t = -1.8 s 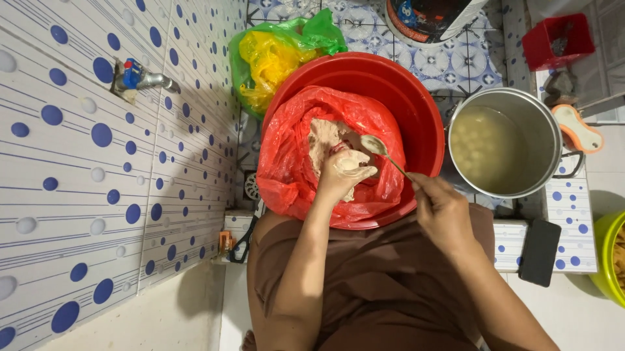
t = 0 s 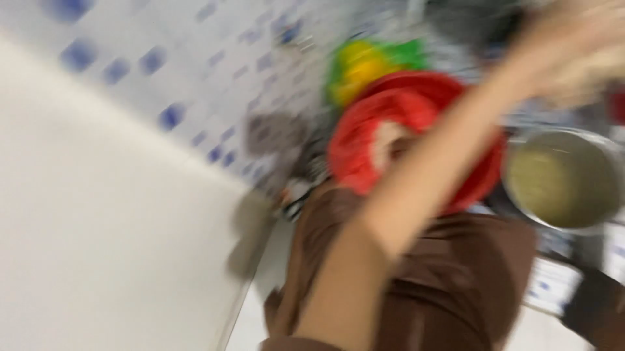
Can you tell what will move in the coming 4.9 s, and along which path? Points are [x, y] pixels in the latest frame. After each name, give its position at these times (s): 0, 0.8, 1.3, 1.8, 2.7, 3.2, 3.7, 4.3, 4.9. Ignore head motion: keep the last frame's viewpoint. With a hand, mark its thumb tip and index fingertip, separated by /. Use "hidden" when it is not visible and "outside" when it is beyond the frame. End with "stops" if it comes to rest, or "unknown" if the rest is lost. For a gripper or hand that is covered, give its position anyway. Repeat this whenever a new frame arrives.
gold metal spoon: hidden [468, 138] [455, 145] [425, 147] [462, 164] [546, 187] [550, 185] [563, 181] [406, 197]
handful of beige meatball paste: [578, 73] [416, 149] [414, 149] [403, 160] [389, 170] [392, 164] [392, 163] [390, 160] [387, 167]
small beige meatball: hidden hidden hidden [402, 152] [454, 150] [538, 173] [542, 175] hidden hidden
left hand: [600, 32]/[586, 41] [438, 152]/[426, 136] [435, 158]/[428, 146] [424, 161]/[415, 158] [402, 175]/[398, 177] [403, 168]/[397, 168] [403, 169]/[397, 170] [407, 157]/[395, 154] [385, 137]/[383, 144]
right hand: [565, 148]/[563, 146] [488, 169]/[483, 158] [474, 173]/[467, 163] [447, 173]/[439, 164] [480, 189]/[477, 189] [556, 202]/[555, 200] [557, 199]/[555, 195] [565, 197]/[561, 192] [423, 211]/[419, 208]

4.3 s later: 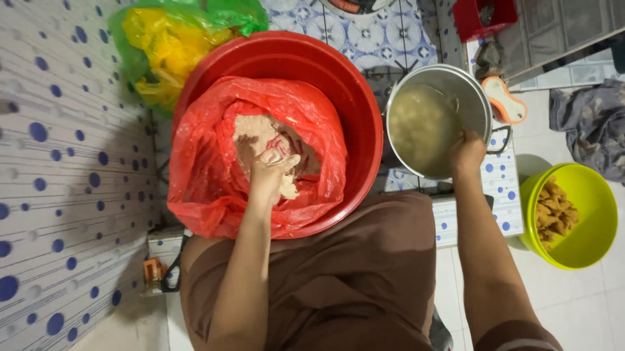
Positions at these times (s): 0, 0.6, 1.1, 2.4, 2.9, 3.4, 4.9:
gold metal spoon: [458, 118] [314, 213] [327, 208] [365, 141] [363, 140] [363, 140] [305, 177]
handful of beige meatball paste: [280, 169] [278, 195] [296, 182] [284, 178] [281, 177] [276, 179] [284, 179]
left hand: [300, 157]/[284, 159] [260, 157]/[262, 165] [312, 176]/[303, 167] [311, 176]/[296, 174] [301, 175]/[295, 166] [311, 179]/[295, 181] [309, 182]/[298, 179]
right hand: [462, 135]/[458, 130] [338, 224]/[333, 219] [350, 218]/[343, 214] [375, 164]/[372, 157] [374, 163]/[371, 156] [375, 163]/[372, 158] [343, 202]/[333, 198]

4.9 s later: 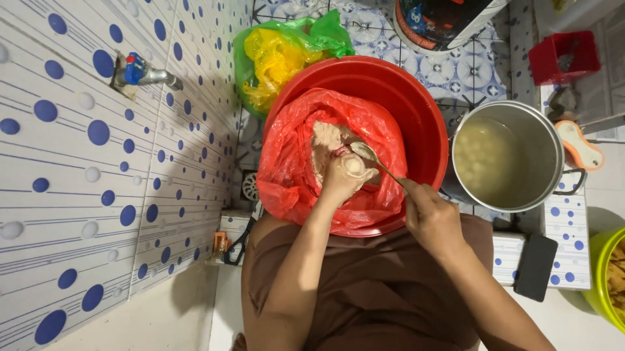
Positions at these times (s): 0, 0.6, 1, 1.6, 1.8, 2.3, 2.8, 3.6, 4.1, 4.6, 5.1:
gold metal spoon: [379, 164] [371, 174] [375, 182] [504, 169] [508, 170] [419, 183] [375, 200] [362, 206] [368, 197] [410, 173] [412, 169]
handful of beige meatball paste: [353, 169] [351, 172] [347, 172] [346, 172] [346, 172] [341, 174] [359, 180] [337, 181] [343, 177] [333, 169] [347, 170]
small beige meatball: [354, 166] [351, 165] [360, 169] [496, 155] hidden hidden hidden hidden hidden hidden hidden
left hand: [375, 174]/[366, 170] [366, 174]/[360, 163] [361, 171]/[356, 167] [356, 176]/[353, 175] [354, 178]/[352, 177] [357, 166]/[344, 168] [368, 178]/[380, 166] [320, 160]/[329, 165] [331, 168]/[337, 176] [335, 157]/[334, 159] [369, 171]/[355, 170]
right hand: [410, 191]/[401, 185] [394, 196]/[384, 189] [398, 202]/[391, 198] [515, 185]/[512, 182] [517, 184]/[514, 182] [443, 203]/[437, 202] [396, 209]/[390, 210] [391, 223]/[378, 215] [390, 213]/[379, 205] [425, 200]/[420, 191] [426, 194]/[422, 186]

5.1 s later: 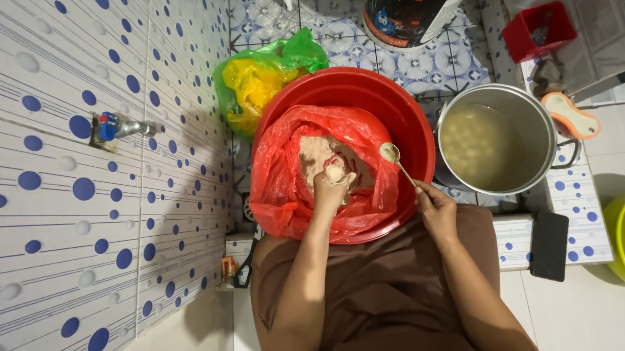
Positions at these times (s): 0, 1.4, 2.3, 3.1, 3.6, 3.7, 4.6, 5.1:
gold metal spoon: [400, 167] [398, 167] [399, 169] [385, 172] [365, 178] [364, 179] [443, 160] [492, 139]
small beige meatball: hidden hidden hidden hidden [342, 178] [341, 177] [428, 141] [483, 126]
left hand: [358, 176]/[345, 177] [368, 181]/[360, 172] [367, 187]/[355, 176] [369, 184]/[359, 173] [366, 184]/[355, 177] [366, 184]/[356, 176] [353, 183]/[348, 182] [351, 186]/[346, 188]
right hand: [418, 190]/[413, 182] [416, 189]/[412, 182] [416, 189]/[412, 182] [408, 196]/[401, 188] [392, 201]/[384, 194] [391, 202]/[381, 195] [460, 179]/[458, 188] [499, 151]/[496, 148]

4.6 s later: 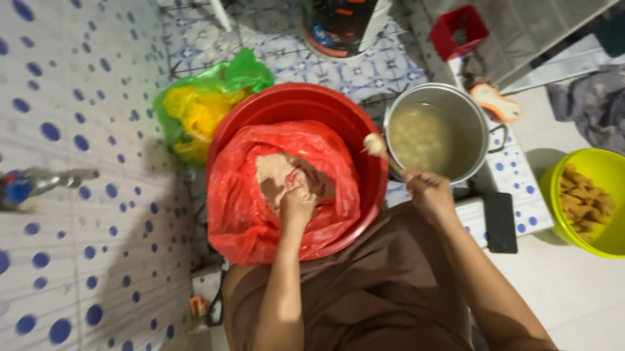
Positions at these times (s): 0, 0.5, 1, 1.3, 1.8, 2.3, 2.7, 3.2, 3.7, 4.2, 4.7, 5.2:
gold metal spoon: [391, 161] [434, 133] [434, 130] [418, 136] [338, 209] [333, 226] [326, 240] [342, 231] [331, 242] [334, 233] [333, 238] [341, 246]
handful of beige meatball paste: [301, 198] [300, 197] [299, 198] [296, 197] [303, 225] [306, 227] [297, 217] [303, 218] [307, 223] [310, 220] [308, 227] [317, 231]
small beige meatball: [374, 145] [424, 123] hidden hidden hidden hidden hidden hidden hidden hidden hidden hidden
left hand: [313, 195]/[309, 194] [312, 198]/[307, 200] [312, 196]/[307, 198] [313, 195]/[300, 194] [272, 179]/[297, 202] [277, 201]/[294, 218] [275, 202]/[287, 201] [262, 198]/[297, 183] [275, 194]/[310, 181] [268, 199]/[308, 183] stops
right hand: [408, 177]/[408, 185] [442, 144]/[439, 141] [442, 140]/[439, 136] [429, 155]/[427, 154] [363, 227]/[354, 220] [357, 246]/[347, 238] [360, 266]/[347, 258] [372, 253]/[358, 244] [365, 268]/[349, 259] [362, 246]/[353, 239] [362, 248]/[352, 243] [372, 258]/[362, 253]

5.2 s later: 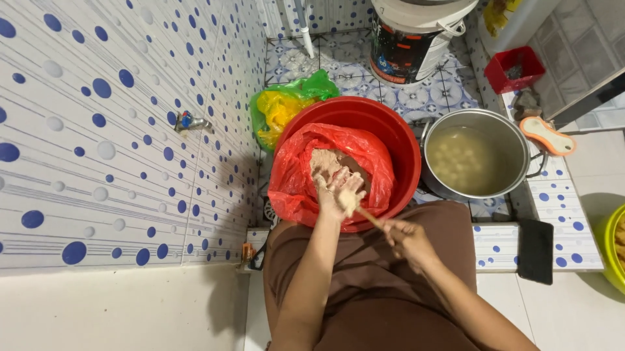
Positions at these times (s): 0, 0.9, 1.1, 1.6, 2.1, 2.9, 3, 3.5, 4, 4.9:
gold metal spoon: [363, 212] [368, 195] [367, 195] [394, 178] [402, 186] [397, 188] stops
handful of beige meatball paste: [348, 200] [351, 200] [350, 201] [334, 178] [339, 181] [338, 184] [340, 184] stops
left hand: [317, 173]/[347, 168] [335, 169]/[358, 188] [342, 174]/[351, 191] [327, 166]/[335, 172] [354, 181]/[342, 178] [359, 189]/[347, 185] [365, 187]/[349, 185] [359, 189]/[350, 178] [348, 170]/[348, 189] [360, 180]/[353, 177]
right hand: [387, 225]/[380, 221] [393, 207]/[384, 201] [398, 206]/[388, 201] [415, 198]/[406, 190] [423, 205]/[417, 196] [418, 209]/[412, 201] stops

